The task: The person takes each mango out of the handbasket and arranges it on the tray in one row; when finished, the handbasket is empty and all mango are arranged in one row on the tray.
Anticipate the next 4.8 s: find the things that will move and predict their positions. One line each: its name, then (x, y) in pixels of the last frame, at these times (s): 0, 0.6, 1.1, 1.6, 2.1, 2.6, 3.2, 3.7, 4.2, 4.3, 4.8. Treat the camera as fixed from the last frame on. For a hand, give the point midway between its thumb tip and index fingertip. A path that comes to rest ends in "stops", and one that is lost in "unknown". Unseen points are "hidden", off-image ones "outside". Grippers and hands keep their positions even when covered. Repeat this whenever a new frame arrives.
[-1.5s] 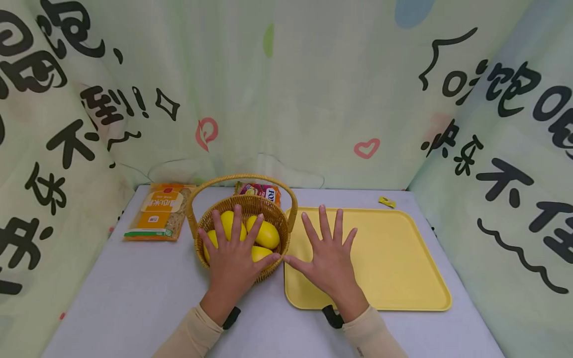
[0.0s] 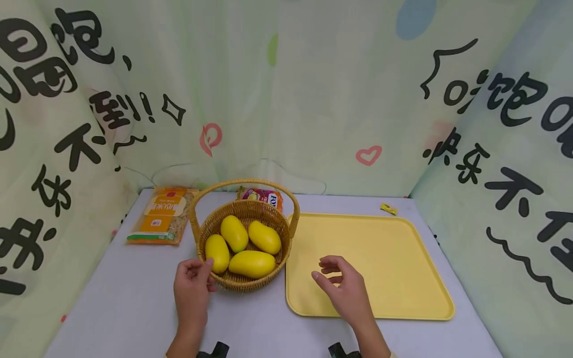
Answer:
yellow mango: (252, 264) (252, 264) (252, 264) (252, 264) (245, 262) (245, 265) (246, 263) (249, 250) (271, 244) (278, 245) (317, 242)
right hand: (323, 265) (323, 270) (311, 260) (267, 251) (249, 261) (249, 266) (250, 264) (251, 248) (273, 237) (280, 236) (321, 230)

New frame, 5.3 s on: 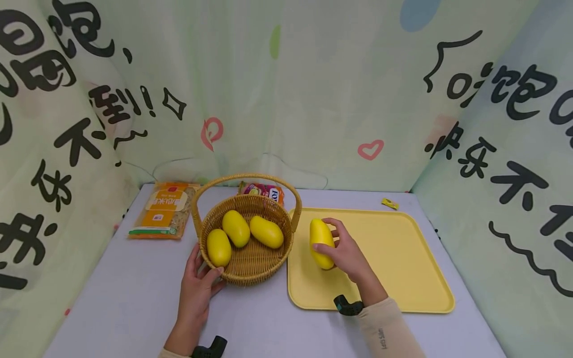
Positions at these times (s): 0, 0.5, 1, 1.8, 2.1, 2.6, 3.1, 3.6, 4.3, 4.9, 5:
yellow mango: (322, 244) (313, 251) (308, 257) stops
right hand: (324, 231) (314, 240) (310, 246) (319, 245) (327, 244) (335, 246) (331, 246) (296, 237) (261, 231) (260, 239) (261, 239)

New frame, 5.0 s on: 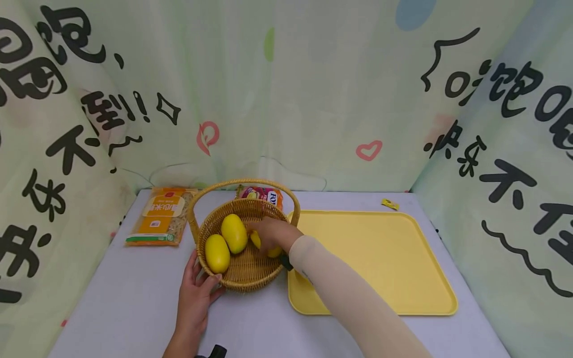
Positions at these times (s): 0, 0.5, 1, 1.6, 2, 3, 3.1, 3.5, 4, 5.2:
yellow mango: (266, 242) (266, 243) (266, 242) (264, 240) (263, 242) (281, 248) (287, 248) (316, 251) (341, 257) (337, 260)
right hand: (260, 243) (263, 242) (260, 241) (260, 238) (262, 237) (286, 242) (291, 242) (320, 243) (345, 250) (337, 253)

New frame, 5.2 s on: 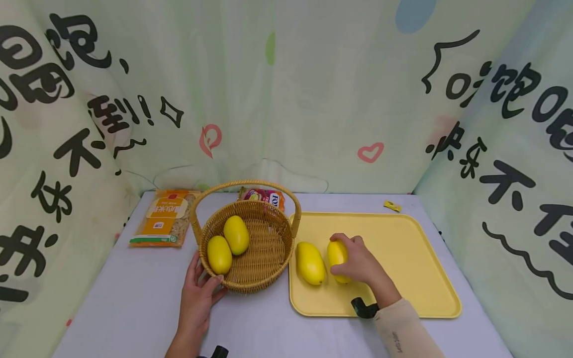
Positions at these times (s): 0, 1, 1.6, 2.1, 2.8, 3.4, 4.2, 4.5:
right hand: (338, 254) (338, 255) (346, 257) (352, 254) (284, 244) (245, 228) (235, 238) (238, 244)

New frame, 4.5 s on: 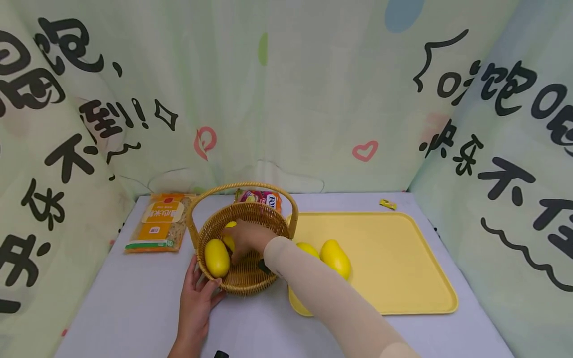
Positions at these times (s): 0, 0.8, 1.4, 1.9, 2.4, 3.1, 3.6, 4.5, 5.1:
yellow mango: (231, 238) (249, 253) (257, 253) (254, 247) (254, 248) (267, 260) (290, 265) (348, 262) (376, 273)
right hand: (235, 247) (249, 258) (255, 258) (251, 247) (252, 245) (266, 256) (289, 259) (346, 255) (373, 264)

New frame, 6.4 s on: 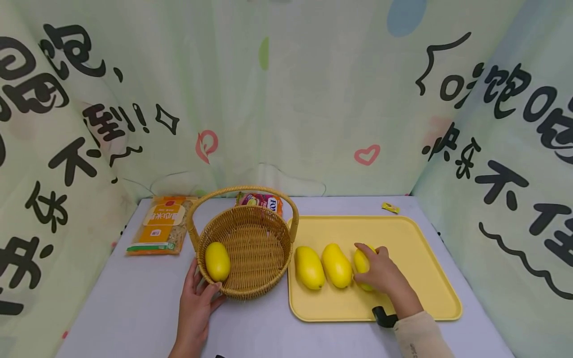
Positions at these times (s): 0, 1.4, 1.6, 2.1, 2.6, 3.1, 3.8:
right hand: (362, 259) (373, 262) (368, 261) (339, 259) (287, 251) (253, 244) (224, 248)

